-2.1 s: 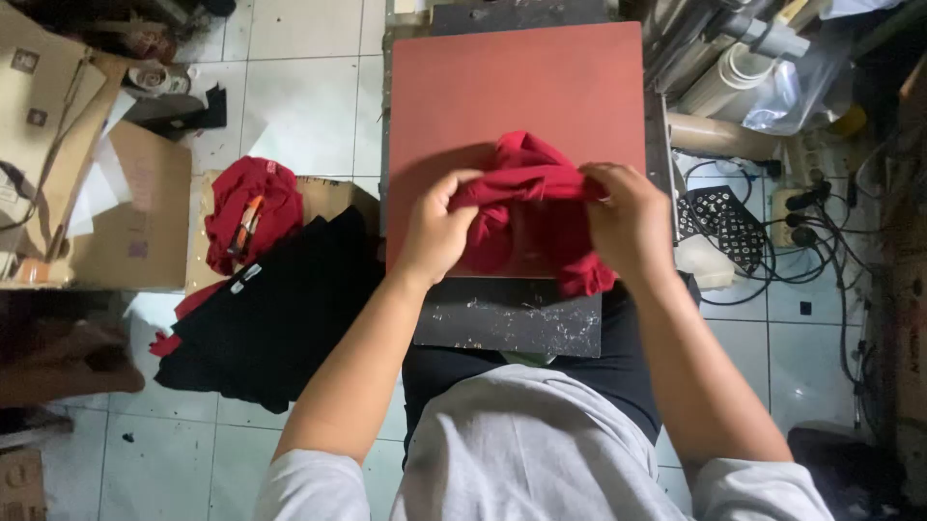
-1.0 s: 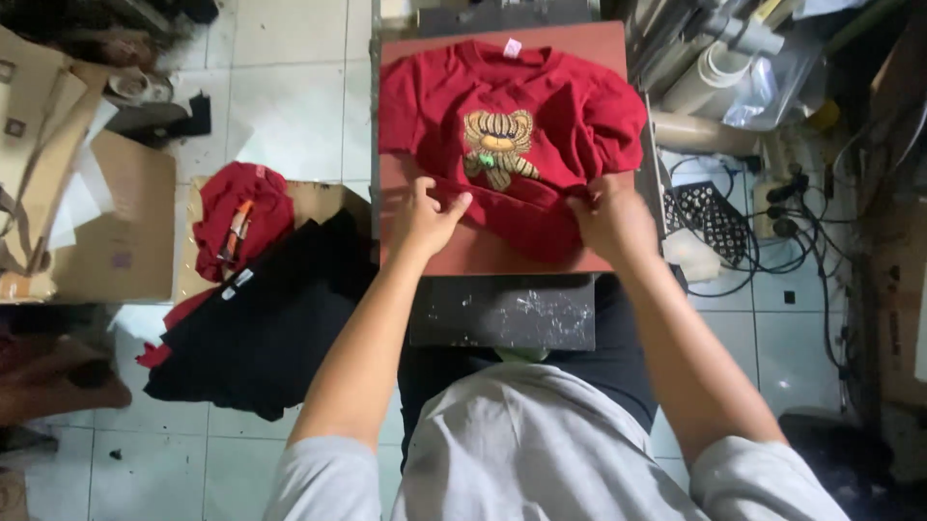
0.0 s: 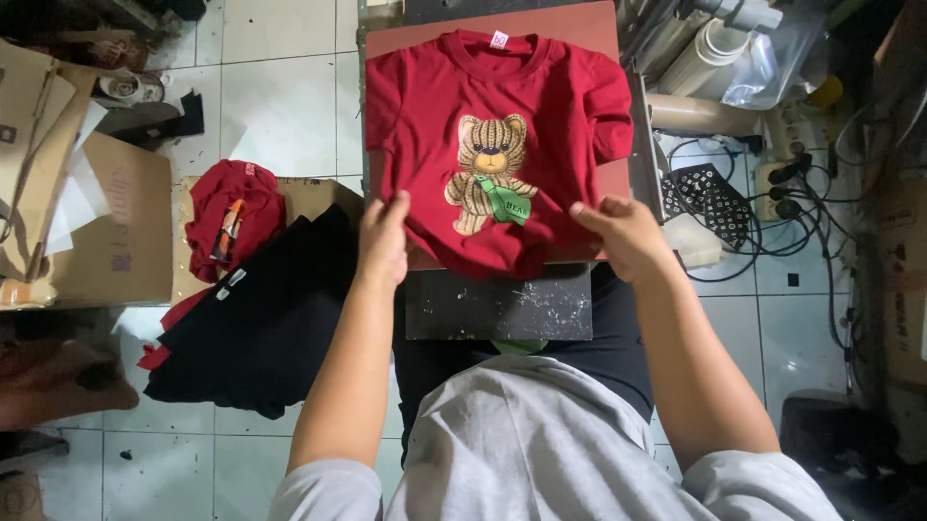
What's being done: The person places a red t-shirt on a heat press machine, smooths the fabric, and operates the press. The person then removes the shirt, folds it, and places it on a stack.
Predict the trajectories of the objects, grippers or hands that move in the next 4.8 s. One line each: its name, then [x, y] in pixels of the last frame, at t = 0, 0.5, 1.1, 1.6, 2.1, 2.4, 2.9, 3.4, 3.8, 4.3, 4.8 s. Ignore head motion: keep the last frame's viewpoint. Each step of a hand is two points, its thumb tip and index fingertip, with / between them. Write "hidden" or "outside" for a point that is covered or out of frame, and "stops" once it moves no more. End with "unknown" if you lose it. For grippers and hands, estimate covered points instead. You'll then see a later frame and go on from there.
red t-shirt with bear print: [497, 152] [504, 164] [521, 55] [501, 134] [503, 146] stops
left hand: [409, 187]/[408, 191] [352, 166]/[357, 165] [294, 82]/[309, 46] [389, 209]/[386, 209] [394, 230]/[386, 232] [396, 243]/[385, 246] [489, 195]/[484, 164] [478, 205]/[460, 160] [468, 182]/[454, 163] [473, 180]/[453, 138] [470, 180]/[455, 140]
right hand: [572, 212]/[584, 218] [669, 147]/[671, 138] [740, 40]/outside [604, 191]/[615, 183] [602, 225]/[617, 224] [606, 227]/[627, 214] [502, 208]/[514, 161] [496, 191]/[515, 142] [518, 178]/[542, 133] [521, 182]/[544, 137] [484, 216]/[489, 174]

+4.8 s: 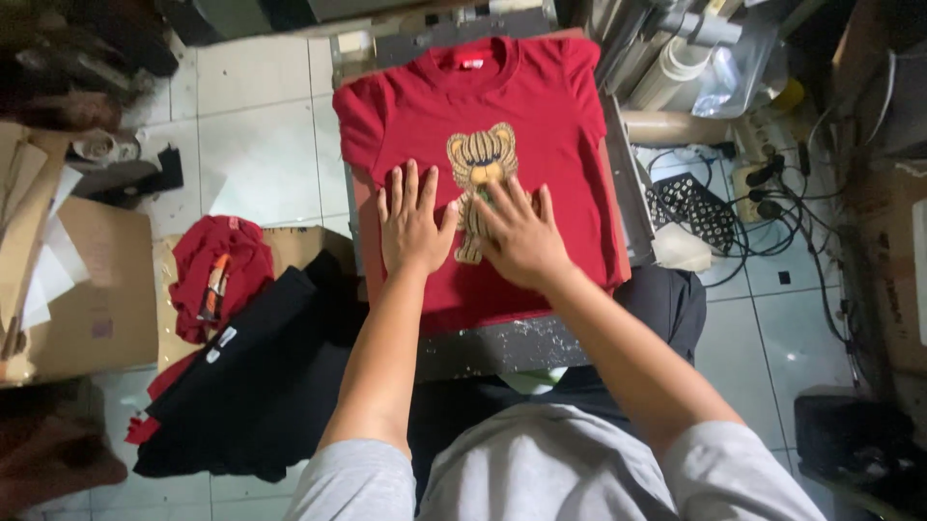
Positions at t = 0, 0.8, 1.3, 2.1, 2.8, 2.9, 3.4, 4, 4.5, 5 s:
left hand: [455, 206]/[435, 168] [454, 236]/[452, 203] [458, 252]/[447, 219] [458, 253]/[447, 218] [470, 235]/[443, 213] [473, 239]/[446, 201] [477, 243]/[465, 206] [473, 244]/[466, 208] [469, 241]/[464, 205] [469, 241]/[459, 201]
right hand: [472, 242]/[473, 199] [512, 239]/[521, 194] [512, 252]/[516, 216] [513, 244]/[530, 225] [522, 236]/[530, 225] [513, 237]/[534, 211] [500, 234]/[504, 196] [499, 230]/[506, 186] [484, 242]/[478, 202] [481, 250]/[478, 209]

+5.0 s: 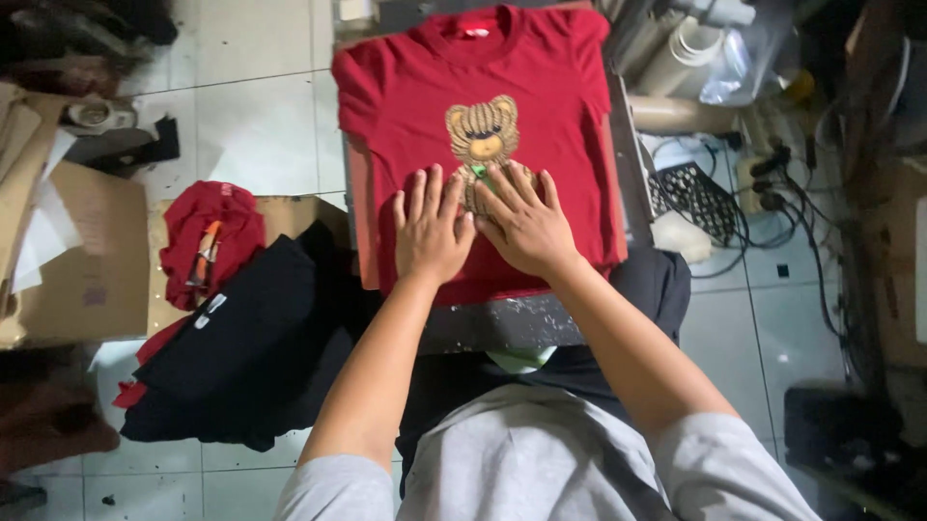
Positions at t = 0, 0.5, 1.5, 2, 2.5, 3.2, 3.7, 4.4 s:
left hand: [468, 218]/[459, 177] [466, 214]/[460, 176] [464, 215]/[441, 173] [449, 213]/[431, 172] [446, 215]/[422, 174] [455, 196]/[443, 159] [464, 202]/[444, 159] [468, 204]/[443, 159]
right hand: [479, 228]/[478, 186] [485, 233]/[479, 193] [509, 185]/[527, 142] [525, 220]/[540, 176] [478, 224]/[483, 176] [505, 190]/[518, 144] stops

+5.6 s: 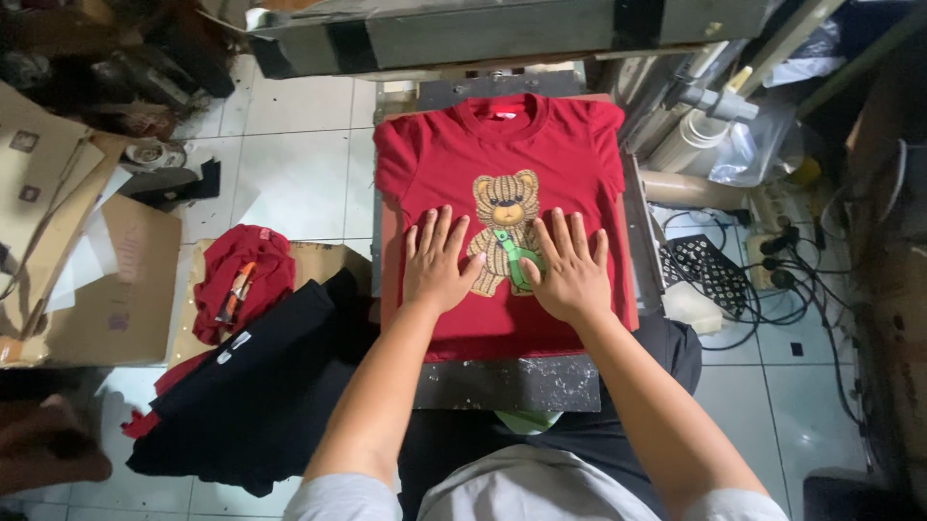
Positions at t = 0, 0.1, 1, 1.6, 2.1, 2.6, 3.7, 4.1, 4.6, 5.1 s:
left hand: [481, 258]/[466, 218] [480, 259]/[466, 220] [478, 268]/[466, 230] [476, 263]/[464, 229] [458, 310]/[448, 280] [402, 292]/[393, 292] [466, 269]/[457, 245] [478, 273]/[465, 229] [472, 269]/[463, 227] [478, 283]/[464, 239]
right hand: [522, 263]/[536, 221] [521, 263]/[535, 222] [481, 259]/[487, 219] [519, 286]/[533, 244] [511, 298]/[524, 257] [602, 278]/[621, 263] [522, 279]/[520, 239] [493, 272]/[499, 231] [477, 255]/[480, 218] [526, 291]/[539, 248]

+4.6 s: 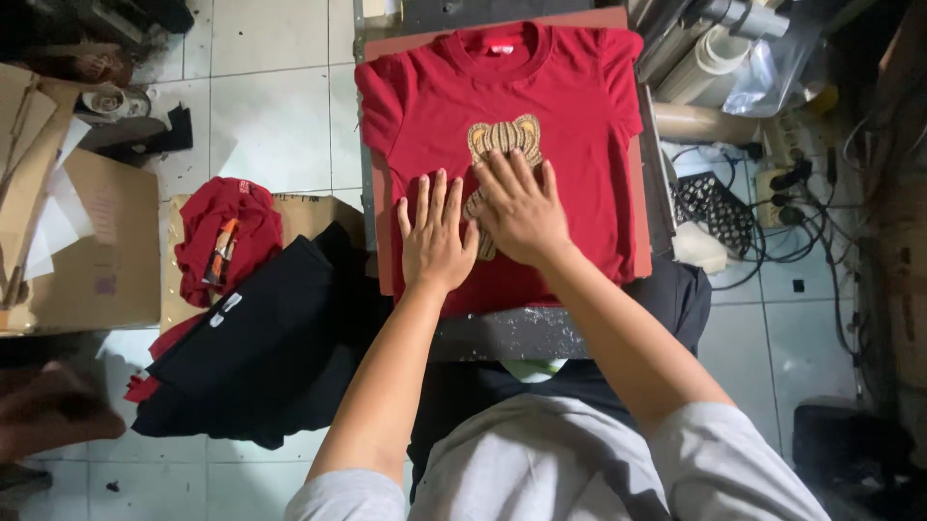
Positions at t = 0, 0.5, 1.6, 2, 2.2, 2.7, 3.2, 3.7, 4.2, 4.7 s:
left hand: [472, 223]/[460, 177] [478, 238]/[462, 190] [478, 229]/[462, 188] [479, 227]/[459, 183] [477, 239]/[459, 194] [487, 245]/[466, 200] [481, 220]/[463, 179] [477, 224]/[458, 182] [434, 193]/[398, 161] [488, 233]/[474, 190]
right hand: [477, 208]/[478, 166] [531, 244]/[544, 197] [522, 263]/[523, 229] [504, 258]/[510, 215] [534, 246]/[547, 201] [547, 247]/[566, 205] [497, 242]/[495, 201] [524, 205]/[540, 163] [523, 255]/[534, 208] [516, 246]/[523, 199]

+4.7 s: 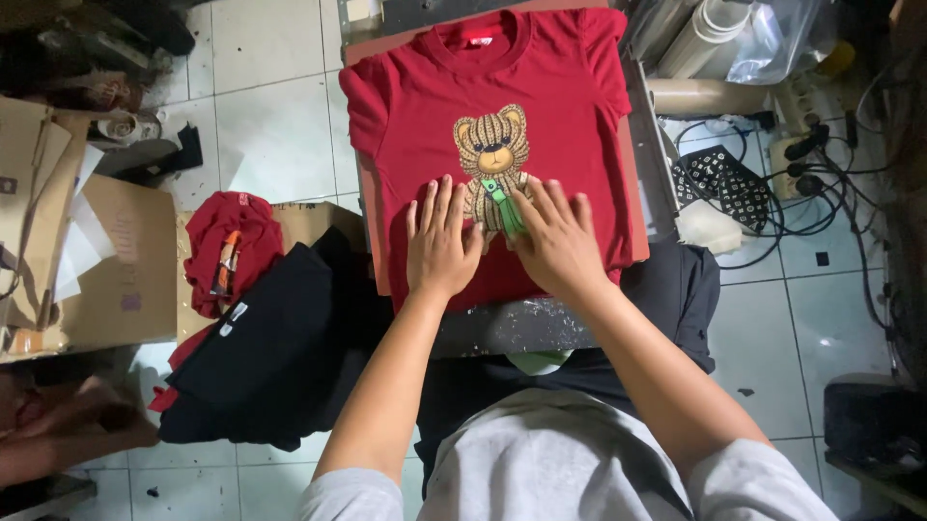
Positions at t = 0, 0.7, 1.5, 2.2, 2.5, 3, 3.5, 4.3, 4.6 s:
red t-shirt with bear print: [492, 159] [492, 159] [493, 160] [486, 113] [479, 118] [490, 182] stops
left hand: [480, 228]/[463, 186] [443, 210]/[433, 186] [393, 176]/[391, 178] [263, 125]/[273, 118] [333, 178]/[327, 177] [383, 264]/[373, 248] [479, 224]/[466, 182] [466, 217]/[452, 186] [448, 210]/[446, 185]
right hand: [510, 240]/[513, 192] [530, 242]/[530, 210] [595, 137]/[598, 138] [707, 65]/[713, 24] [636, 149]/[657, 120] [619, 244]/[621, 227] [493, 232]/[494, 184] [484, 243]/[484, 195] [486, 242]/[488, 201]

